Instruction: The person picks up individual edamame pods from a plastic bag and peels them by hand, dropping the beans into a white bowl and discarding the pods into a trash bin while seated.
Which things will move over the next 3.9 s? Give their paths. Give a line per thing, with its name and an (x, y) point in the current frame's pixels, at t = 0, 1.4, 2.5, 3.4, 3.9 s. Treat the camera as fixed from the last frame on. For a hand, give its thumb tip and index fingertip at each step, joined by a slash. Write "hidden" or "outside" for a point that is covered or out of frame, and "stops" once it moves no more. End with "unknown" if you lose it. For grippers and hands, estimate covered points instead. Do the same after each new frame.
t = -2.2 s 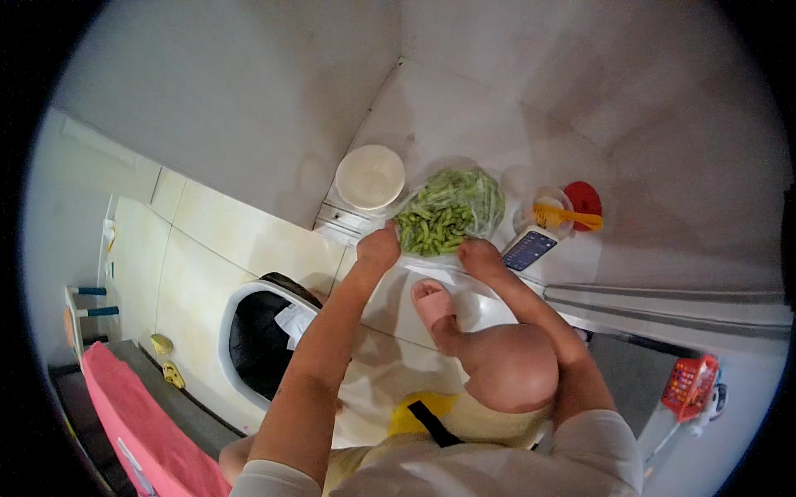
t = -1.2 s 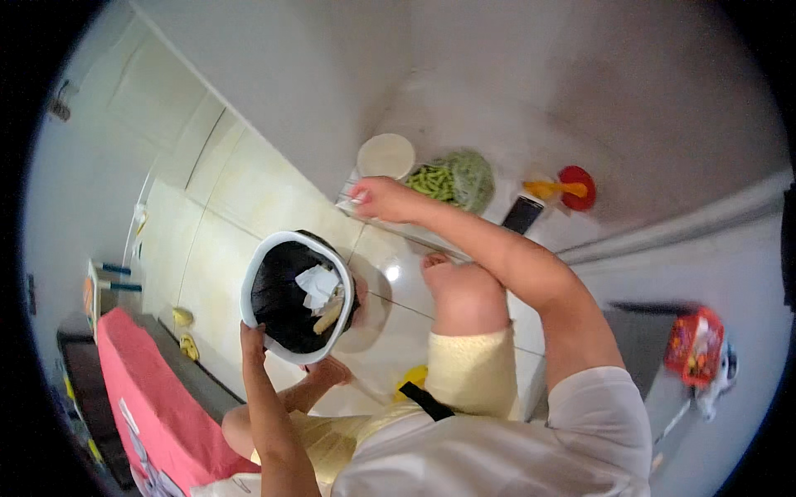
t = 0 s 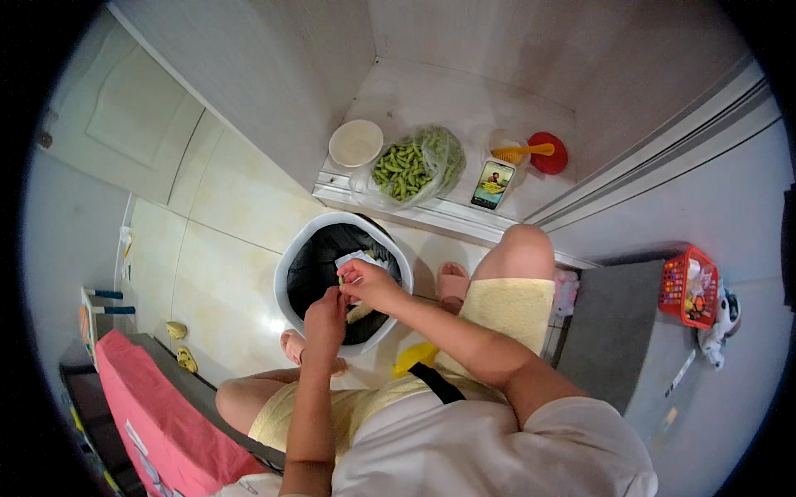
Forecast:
green edamame pod: (341, 282) (347, 283) (345, 298) (367, 282) (392, 280)
left hand: (341, 293)/(340, 293) (350, 291)/(356, 296) (335, 283)/(344, 294) (358, 267)/(362, 280) (391, 265)/(395, 271)
right hand: (341, 284)/(340, 273) (349, 278)/(352, 289) (344, 282)/(347, 289) (361, 270)/(368, 277) (394, 259)/(398, 261)

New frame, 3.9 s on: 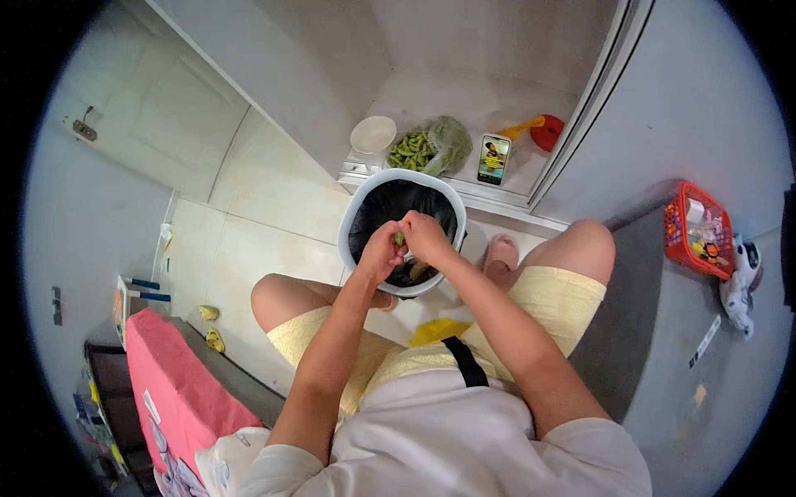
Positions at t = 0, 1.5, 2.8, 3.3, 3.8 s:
left hand: (398, 224)/(401, 228) (398, 156)/(397, 159) (401, 241)/(393, 244) (409, 248)/(400, 248) (413, 239)/(409, 244)
right hand: (401, 220)/(406, 224) (497, 190)/(500, 187) (406, 234)/(404, 240) (412, 240)/(411, 246) (413, 231)/(417, 239)

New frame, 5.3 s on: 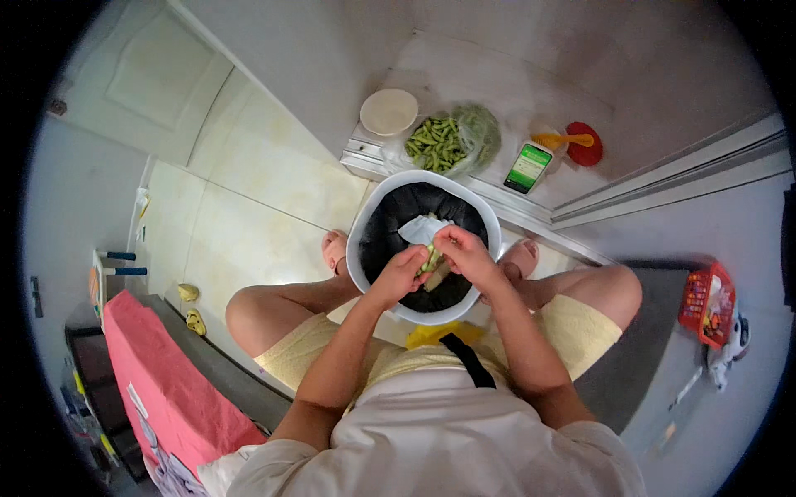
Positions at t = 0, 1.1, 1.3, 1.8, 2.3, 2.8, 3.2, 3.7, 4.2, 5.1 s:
green edamame pod: (430, 255) (423, 263) (424, 268) (421, 267) (421, 267) (420, 270) (421, 268) (426, 259) stops
left hand: (426, 246)/(432, 259) (423, 245)/(432, 250) (429, 250)/(437, 252) (424, 249)/(431, 253) (426, 249)/(430, 256) (426, 253)/(432, 256) (428, 254)/(433, 254) (427, 256)/(433, 257) (419, 239)/(432, 262) (433, 257)/(442, 280)
right hand: (436, 238)/(436, 244) (428, 247)/(438, 249) (430, 244)/(439, 246) (427, 247)/(435, 248) (427, 249)/(434, 249) (427, 249)/(435, 251) (428, 246)/(437, 247) (435, 243)/(440, 247) (517, 199)/(519, 195) (512, 162)/(550, 172)

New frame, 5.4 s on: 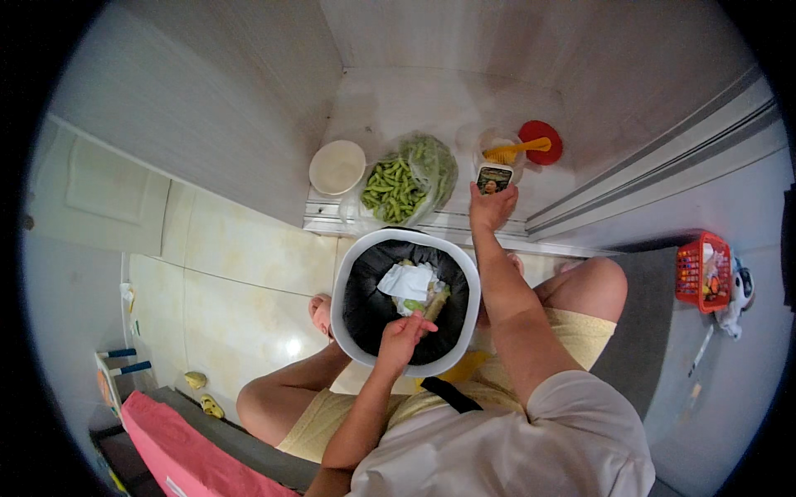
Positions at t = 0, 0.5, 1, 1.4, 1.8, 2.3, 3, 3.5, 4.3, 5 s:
left hand: (418, 309)/(434, 327) (423, 308)/(437, 328) (425, 306)/(440, 325) (413, 303)/(428, 306) (405, 302)/(416, 300) (426, 309)/(418, 297) (415, 317)/(402, 315) (419, 321)/(407, 318) (408, 304)/(411, 315) (414, 299)/(415, 309)
right hand: (475, 183)/(515, 180) (476, 181)/(514, 181) (481, 182)/(520, 181) (413, 190)/(411, 184) (405, 179)/(408, 177) (423, 284)/(428, 284) (418, 302)/(416, 305) (414, 302)/(418, 309) (404, 295)/(410, 305) (412, 296)/(412, 299)

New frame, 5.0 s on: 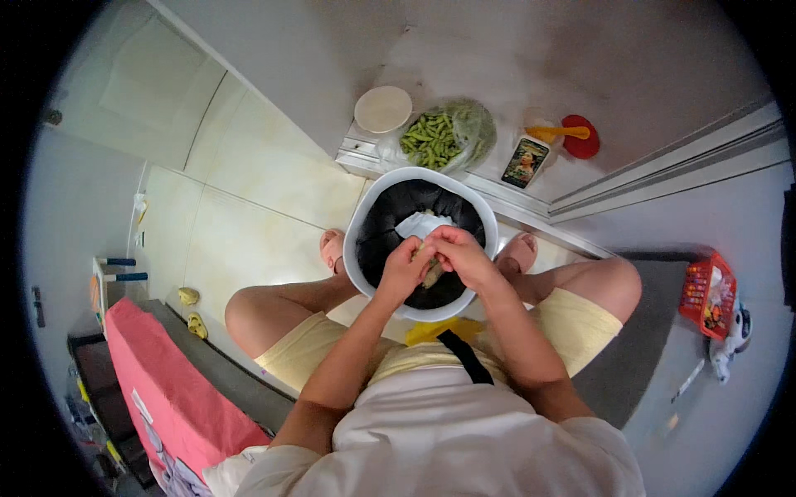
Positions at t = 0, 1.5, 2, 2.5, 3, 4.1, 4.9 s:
white bowl: (383, 111) (383, 111) (383, 111) (383, 111) (394, 114) (362, 153) (358, 142)
handful of shelled beans: hidden (413, 270) (399, 268) (367, 146) (395, 116) (364, 156) (363, 146)
left hand: (429, 242)/(427, 253) (420, 249)/(427, 248) (397, 244)/(408, 252) (352, 124)/(365, 125) (372, 90)/(379, 101) (349, 171)/(355, 171) (361, 146)/(350, 131)
right hand: (428, 238)/(428, 242) (421, 247)/(430, 245) (491, 183)/(493, 180) (524, 188)/(525, 176) (441, 146)/(440, 141) (446, 163)/(446, 156) (434, 137)/(436, 134)

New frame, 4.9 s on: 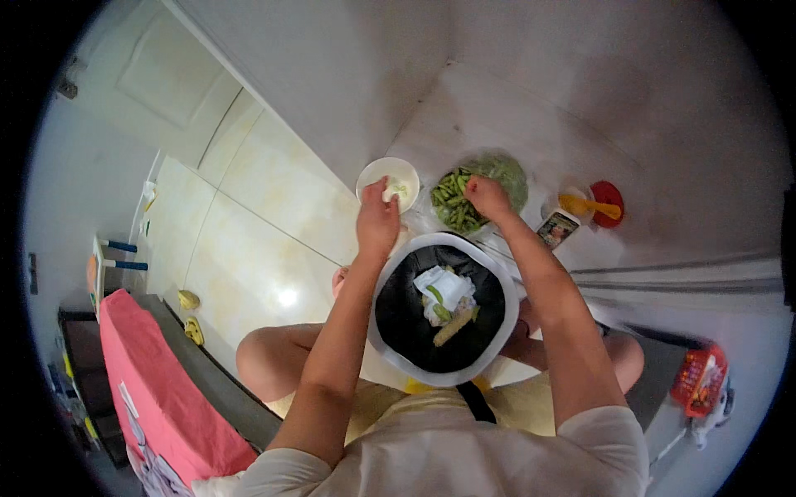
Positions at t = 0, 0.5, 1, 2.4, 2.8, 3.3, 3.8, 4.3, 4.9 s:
green edamame pod: hidden (467, 264) (452, 308) (442, 320) (447, 318) (452, 324) (448, 328) (453, 338) (448, 315)
left hand: (396, 196)/(386, 177) (464, 281)/(459, 270) (460, 325)/(450, 329) (445, 338)/(436, 337) (449, 328)/(455, 340) (451, 336)/(455, 347) (450, 317)/(460, 325) (455, 322)/(464, 329) (453, 331)/(462, 324)
right hand: (468, 190)/(470, 187) (492, 265)/(494, 246) (544, 261)/(543, 257) (450, 331)/(453, 331) (456, 324)/(459, 330) (463, 329)/(459, 334) (453, 320)/(454, 323) (464, 324)/(467, 328) (470, 303)/(474, 305)

